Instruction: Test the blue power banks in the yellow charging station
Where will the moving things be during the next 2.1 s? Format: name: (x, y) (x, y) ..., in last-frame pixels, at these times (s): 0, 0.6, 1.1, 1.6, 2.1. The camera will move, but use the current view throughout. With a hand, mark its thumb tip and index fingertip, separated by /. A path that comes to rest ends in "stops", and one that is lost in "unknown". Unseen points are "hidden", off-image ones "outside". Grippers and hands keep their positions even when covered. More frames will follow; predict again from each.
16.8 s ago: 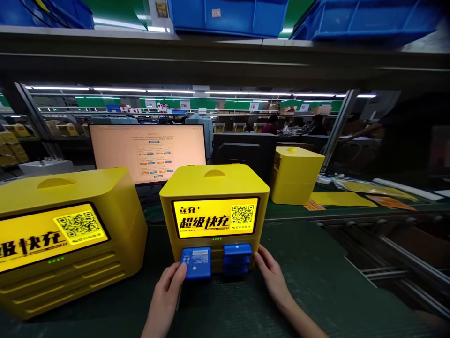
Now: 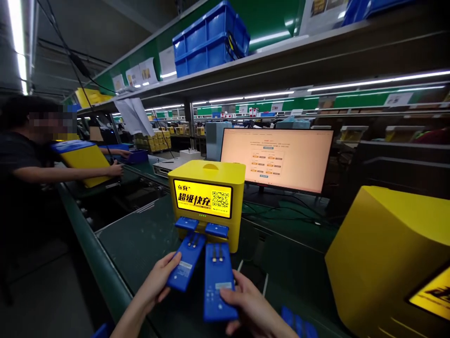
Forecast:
blue power bank: (219, 281) (210, 257) (214, 242) stops
blue power bank: (289, 319) (289, 319) (289, 319) (207, 294) (186, 249)
blue power bank: (307, 329) (307, 329) (307, 329) (248, 299) (209, 279)
right hand: (222, 287)/(220, 273) (211, 256)/(217, 251) unknown

